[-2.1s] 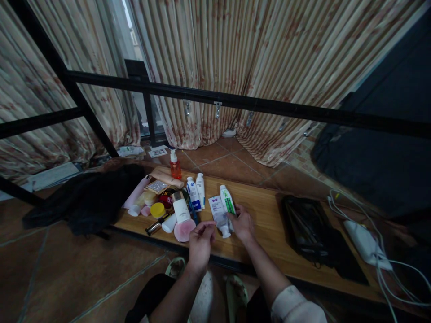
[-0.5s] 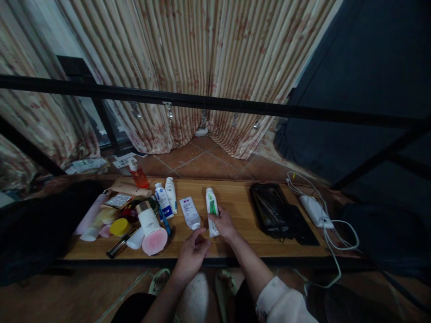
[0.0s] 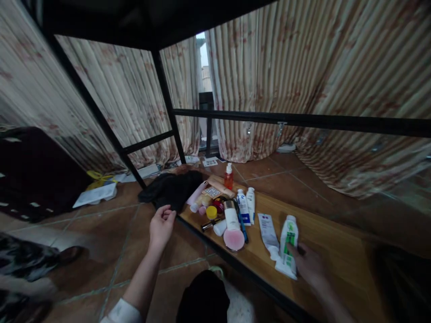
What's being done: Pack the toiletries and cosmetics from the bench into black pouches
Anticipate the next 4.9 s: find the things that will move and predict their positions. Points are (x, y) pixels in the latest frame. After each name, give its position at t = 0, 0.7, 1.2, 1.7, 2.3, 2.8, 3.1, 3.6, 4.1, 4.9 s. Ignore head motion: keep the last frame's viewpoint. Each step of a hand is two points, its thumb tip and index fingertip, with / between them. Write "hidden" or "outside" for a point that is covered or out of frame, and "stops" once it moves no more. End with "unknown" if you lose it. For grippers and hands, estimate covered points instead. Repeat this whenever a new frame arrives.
white and green toothpaste tube: (288, 246) (288, 247) (287, 246) (304, 243) stops
black mesh zip pouch: (172, 189) (169, 192) (172, 188) (286, 228) (318, 240) (311, 250) (317, 254) (322, 249) (313, 248) (318, 230)
left hand: (176, 212)/(172, 208) (161, 208)/(165, 210) (166, 204)/(164, 205) (254, 246)/(264, 241) (293, 219)/(294, 218) (292, 232)/(292, 226) (299, 233)/(299, 230) (294, 232)/(297, 237) (290, 228)/(289, 226) (298, 248)/(304, 237)
right hand: (288, 244)/(290, 248) (288, 245)/(291, 249) (287, 245)/(290, 248) (332, 258)/(296, 237) (328, 252)/(320, 243) (328, 249)/(318, 238) (327, 249)/(325, 239) (340, 247)/(336, 241) (338, 246)/(336, 242) (366, 243)/(345, 235)

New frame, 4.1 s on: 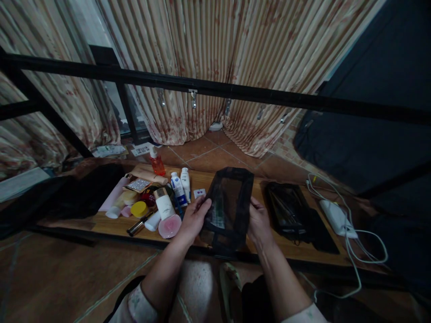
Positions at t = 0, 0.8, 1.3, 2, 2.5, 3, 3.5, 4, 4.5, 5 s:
black mesh zip pouch: (228, 209) (231, 192) (227, 191) (232, 195) (234, 192) (240, 196) (238, 199) (224, 205) (236, 199) (239, 205)
left hand: (211, 200)/(213, 197) (221, 212)/(224, 202) (221, 212)/(220, 204) (223, 214)/(220, 197) (223, 213)/(224, 197) (218, 216)/(221, 198) (218, 225)/(224, 202) (214, 205)/(216, 198) (225, 209)/(228, 196) (228, 221)/(234, 219)
right hand: (242, 200)/(242, 197) (256, 191)/(247, 189) (213, 213)/(215, 208) (226, 204)/(225, 207) (225, 206)/(224, 210) (229, 213)/(229, 208) (235, 219)/(233, 212) (234, 241)/(225, 225) (238, 238)/(234, 228) (250, 214)/(249, 222)

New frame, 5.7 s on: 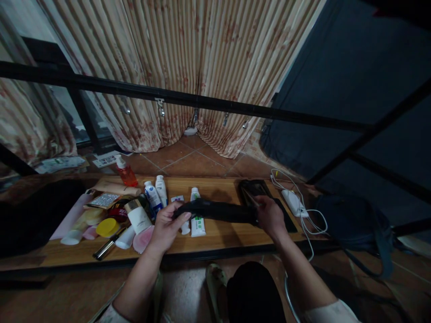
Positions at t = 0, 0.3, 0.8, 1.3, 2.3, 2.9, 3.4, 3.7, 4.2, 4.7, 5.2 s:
white and green toothpaste tube: (197, 215) (197, 215) (197, 215) (197, 215) (197, 215) (197, 215) (197, 215) (197, 215) (189, 203) (193, 199) (204, 189)
black mesh zip pouch: (218, 211) (215, 223) (215, 207) (225, 199) (212, 216) (201, 218) (181, 210) (174, 213) (183, 215) (189, 218) (201, 221)
left hand: (189, 213)/(187, 209) (182, 211)/(182, 202) (209, 219)/(199, 203) (189, 218)/(185, 201) (189, 225)/(200, 210) (185, 219)/(190, 210) (170, 213)/(174, 201) (168, 214)/(172, 201) (176, 217)/(183, 204) (182, 219)/(188, 205) (194, 218)/(199, 207)
right hand: (256, 204)/(255, 200) (248, 221)/(236, 216) (228, 219)/(226, 222) (253, 203)/(249, 211) (231, 218)/(232, 231) (221, 216)/(222, 224) (199, 198)/(198, 206) (202, 202)/(201, 204) (195, 215)/(203, 203) unknown

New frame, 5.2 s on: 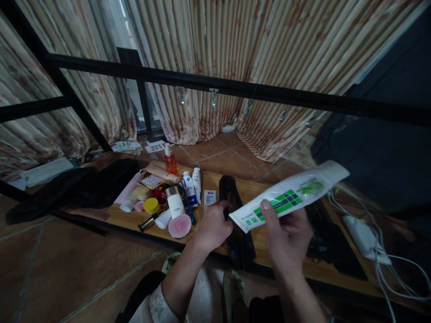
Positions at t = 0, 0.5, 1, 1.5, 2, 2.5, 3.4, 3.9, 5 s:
white and green toothpaste tube: (290, 196) (246, 203) (242, 209) (238, 222) (239, 232) (248, 232) (249, 232) (248, 229) (232, 237)
black mesh zip pouch: (236, 224) (231, 218) (235, 229) (228, 231) (227, 236) (238, 237) (240, 238) (237, 232) (226, 232)
left hand: (229, 219)/(236, 209) (226, 215)/(230, 203) (225, 218)/(230, 204) (220, 218)/(226, 203) (226, 218)/(230, 202) (233, 222)/(238, 205) (224, 223)/(232, 208) (219, 245)/(224, 229) (219, 257)/(212, 238)
right hand: (264, 203)/(268, 204) (244, 216)/(245, 216) (237, 223)/(239, 224) (231, 222)/(232, 224) (227, 223)/(223, 224) (236, 227)/(233, 228) (238, 225)/(236, 229) (237, 220)/(234, 222) (225, 217)/(227, 217)

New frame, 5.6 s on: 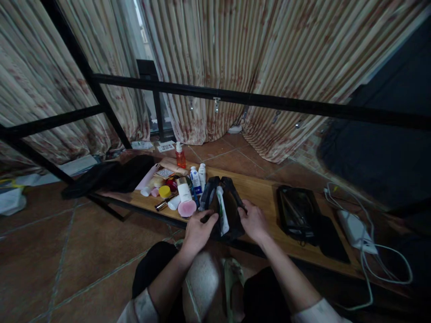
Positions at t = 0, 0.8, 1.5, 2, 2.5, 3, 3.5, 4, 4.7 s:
pale lavender tube with white cap: (208, 192) (208, 192) (208, 192) (208, 192) (208, 192) (209, 195) (212, 182) (252, 192) (256, 207)
black mesh zip pouch: (222, 210) (245, 204) (243, 208) (234, 199) (241, 197) (242, 201) (245, 198) (250, 210) (248, 211)
left hand: (217, 215)/(216, 211) (223, 208)/(230, 200) (228, 212)/(233, 198) (234, 206)/(239, 196) (239, 208)/(238, 198) (243, 218)/(241, 204) (244, 212)/(245, 208) (232, 209)/(237, 196) (230, 207)/(235, 194)
right hand: (239, 209)/(236, 205) (266, 203)/(264, 197) (253, 200)/(260, 195) (223, 194)/(224, 187) (204, 192)/(207, 189) (207, 201)/(215, 187) (210, 183)/(209, 181) (249, 193)/(249, 191) (259, 207)/(259, 203)

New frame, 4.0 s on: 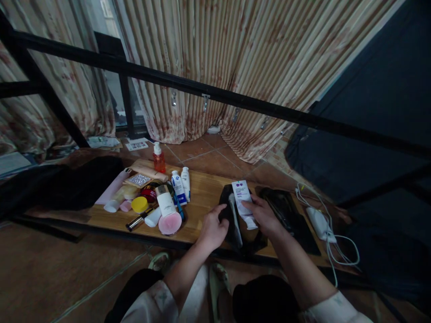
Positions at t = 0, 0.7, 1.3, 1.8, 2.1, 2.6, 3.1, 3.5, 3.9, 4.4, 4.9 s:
pale lavender tube with white cap: (244, 202) (247, 216) (238, 221) (239, 220) (238, 215) (240, 215) (238, 214) (238, 214) (238, 214) hidden hidden
black mesh zip pouch: (242, 221) (241, 222) (238, 223) (238, 222) (235, 222) (236, 223) (235, 223) (236, 223) (239, 224) (237, 221) (232, 210)
left hand: (223, 221)/(227, 205) (222, 219)/(225, 204) (221, 219)/(225, 204) (219, 219)/(223, 203) (218, 220)/(222, 205) (222, 223)/(222, 205) (220, 216)/(223, 203) (231, 215)/(219, 197) (220, 216)/(219, 195) (230, 221)/(228, 202) (225, 210)/(220, 197)
right hand: (241, 203)/(239, 199) (250, 216)/(248, 211) (242, 219)/(240, 213) (241, 222)/(237, 216) (241, 230)/(236, 224) (243, 227)/(237, 219) (223, 228)/(224, 221) (225, 238)/(220, 233) (243, 220)/(241, 212) (174, 202)/(176, 194) (161, 210)/(170, 204)

